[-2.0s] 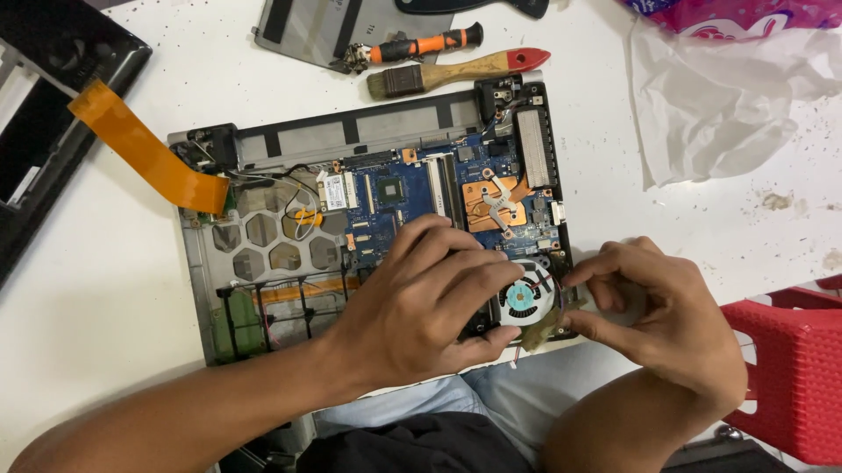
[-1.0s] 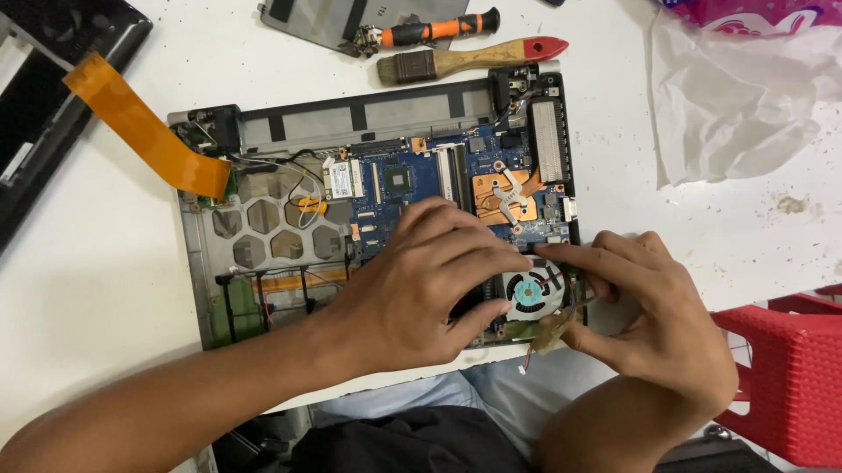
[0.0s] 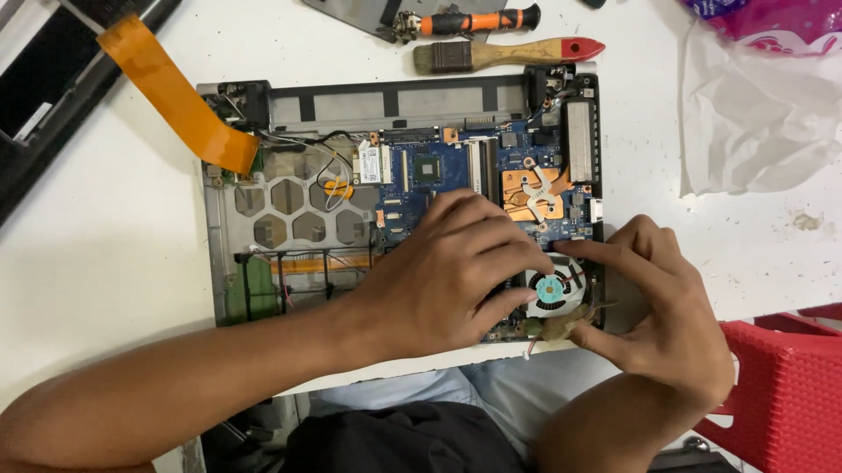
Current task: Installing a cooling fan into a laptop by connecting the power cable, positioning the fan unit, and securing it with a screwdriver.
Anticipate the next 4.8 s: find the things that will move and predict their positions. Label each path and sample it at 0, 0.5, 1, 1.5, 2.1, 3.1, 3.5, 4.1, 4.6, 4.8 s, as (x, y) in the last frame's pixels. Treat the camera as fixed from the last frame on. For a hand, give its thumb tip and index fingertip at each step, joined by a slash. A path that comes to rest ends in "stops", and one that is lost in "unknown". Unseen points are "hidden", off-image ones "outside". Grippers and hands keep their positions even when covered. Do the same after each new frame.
laptop cooling fan with taped cable: (553, 288) (570, 289) (557, 302) (557, 300) (555, 291) (580, 294) (574, 296) (542, 277) stops
left hand: (534, 300)/(546, 268) (507, 286)/(556, 243) (499, 288)/(553, 254) (506, 293)/(550, 256) (503, 289)/(549, 259) (532, 323)/(558, 254) (547, 360)/(556, 251) (531, 284)/(561, 240) (529, 329)/(555, 229) (522, 323)/(550, 233)
right hand: (558, 323)/(563, 245) (565, 342)/(592, 245) (561, 352)/(568, 265) (566, 352)/(572, 260) (561, 332)/(569, 253) (571, 327)/(594, 250) (571, 352)/(621, 246) (581, 287)/(598, 252) (593, 285)/(596, 266) (589, 308)/(596, 300)

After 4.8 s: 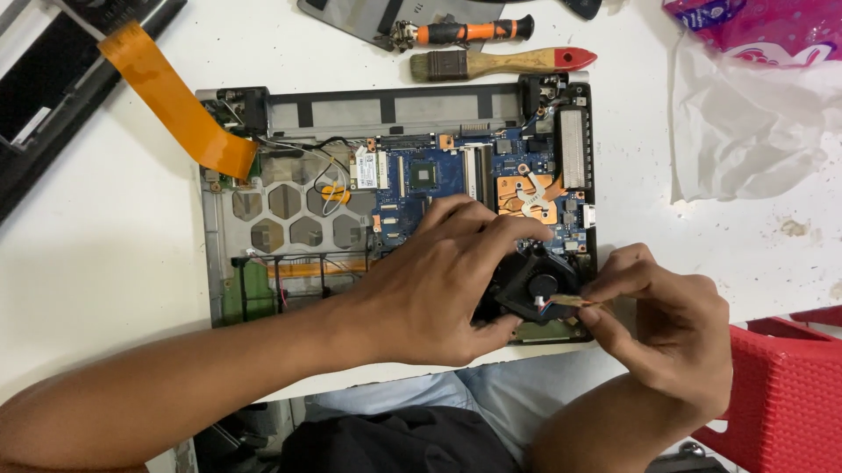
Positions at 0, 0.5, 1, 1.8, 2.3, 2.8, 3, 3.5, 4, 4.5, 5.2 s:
laptop cooling fan with taped cable: (537, 285) (546, 294) (546, 291) (541, 294) (540, 292) (539, 290) (539, 291) (546, 300) (546, 297) (547, 289) (547, 287)
left hand: (518, 327)/(545, 238) (525, 358)/(563, 243) (528, 342)/(569, 238) (527, 313)/(545, 266) (517, 312)/(551, 264) (518, 286)/(546, 257) (521, 280)/(547, 255) (514, 301)/(555, 263) (521, 318)/(549, 269) (520, 316)/(547, 253) (526, 332)/(539, 250)
right hand: (583, 312)/(591, 304) (576, 359)/(566, 361) (578, 393)/(541, 385) (577, 332)/(572, 274) (561, 324)/(566, 260) (556, 325)/(564, 256) (557, 325)/(569, 258) (561, 357)/(569, 263) (556, 335)/(561, 253) (555, 327)/(585, 228) (547, 334)/(591, 225)

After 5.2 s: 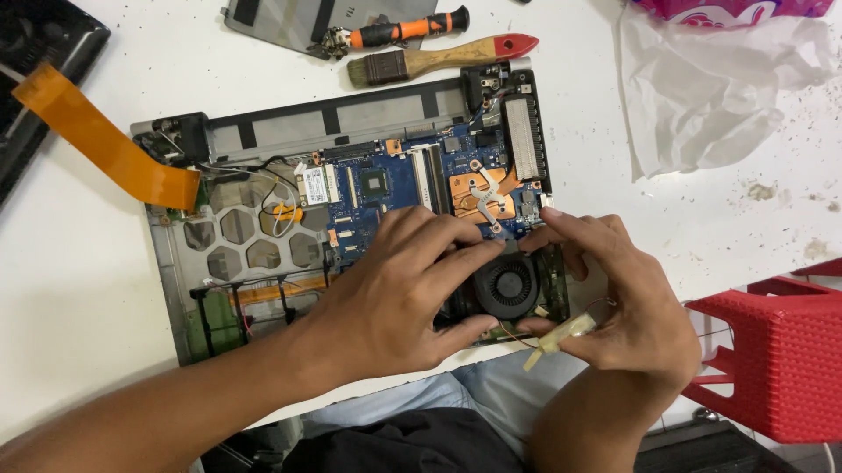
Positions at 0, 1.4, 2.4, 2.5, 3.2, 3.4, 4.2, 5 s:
orange and black screwdriver: (399, 32) (399, 32) (399, 32) (399, 32) (399, 32) (399, 32) (399, 32) outside
left hand: (496, 330)/(498, 245) (495, 319)/(502, 251) (485, 303)/(505, 252) (489, 305)/(507, 254) (480, 302)/(502, 241) (468, 295)/(500, 231) (431, 207)/(454, 154) (387, 2)/outside
right hand: (519, 329)/(547, 214) (527, 326)/(527, 258) (538, 311)/(530, 251) (534, 312)/(530, 251) (616, 348)/(619, 266) (642, 277)/(655, 249) (668, 238)/(676, 241) (661, 234)/(668, 238)

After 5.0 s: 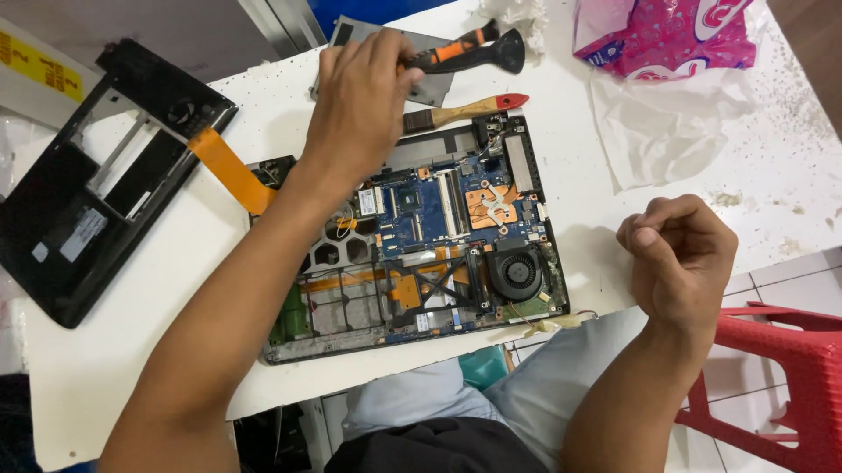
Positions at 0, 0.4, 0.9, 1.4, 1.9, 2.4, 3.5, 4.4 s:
orange and black screwdriver: (445, 51) (564, 236) (597, 239) (601, 237) (601, 233) (596, 234) (591, 237) (560, 233)
left hand: (420, 75)/(414, 64) (543, 246)/(545, 218) (530, 249)/(539, 191) (522, 245)/(532, 202) (520, 239)/(527, 213) (523, 240)/(524, 214) (521, 238)/(530, 209) (511, 209)/(511, 206)
right hand: (637, 227)/(645, 231) (580, 237)/(599, 206) (597, 234)/(613, 234) (611, 238)/(627, 238) (601, 246)/(641, 240) (598, 245)/(646, 242) (582, 244)/(635, 265) (562, 229)/(602, 256)

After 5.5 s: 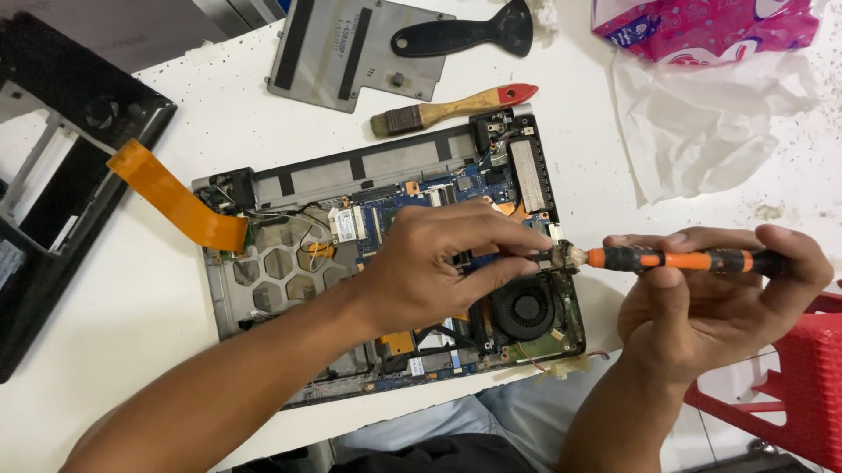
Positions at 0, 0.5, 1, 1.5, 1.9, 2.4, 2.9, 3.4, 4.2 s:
orange and black screwdriver: (674, 260) (672, 259) (674, 269) (682, 270) (705, 275) (697, 286) (679, 310) (668, 273) (599, 305)
left hand: (530, 271)/(543, 243) (522, 273)/(535, 255) (527, 276)/(542, 246) (534, 281)/(542, 259) (536, 286)/(546, 262) (534, 297)/(546, 247) (530, 288)/(553, 252) (536, 305)/(538, 268) (526, 297)/(529, 280)
right hand: (667, 252)/(766, 240) (664, 255)/(785, 233) (656, 268)/(787, 259) (666, 268)/(796, 261) (695, 274)/(826, 264) (689, 286)/(834, 271) (644, 302)/outside (631, 279)/(758, 276) (591, 312)/(625, 309)

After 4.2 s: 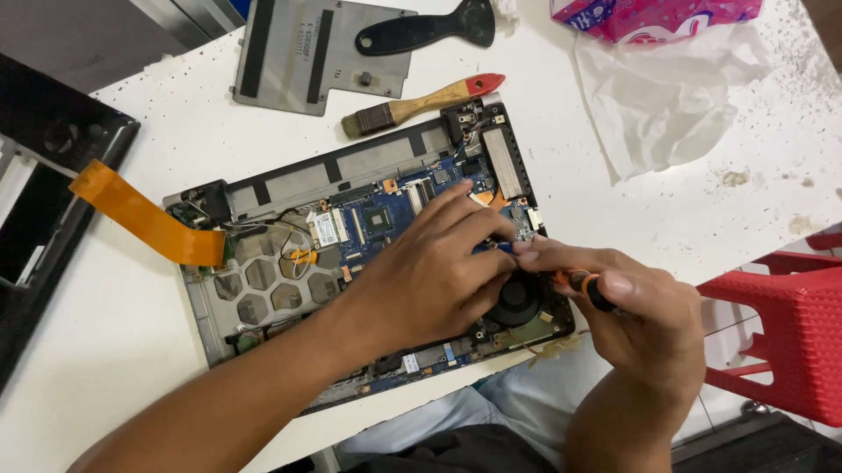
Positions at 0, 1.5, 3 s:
orange and black screwdriver: (579, 284) (571, 245) (593, 221)
left hand: (510, 283)/(510, 267) (605, 293)/(578, 260) (576, 241)/(616, 201)
right hand: (573, 292)/(602, 284) (547, 263)/(598, 242) (564, 269)/(613, 215)

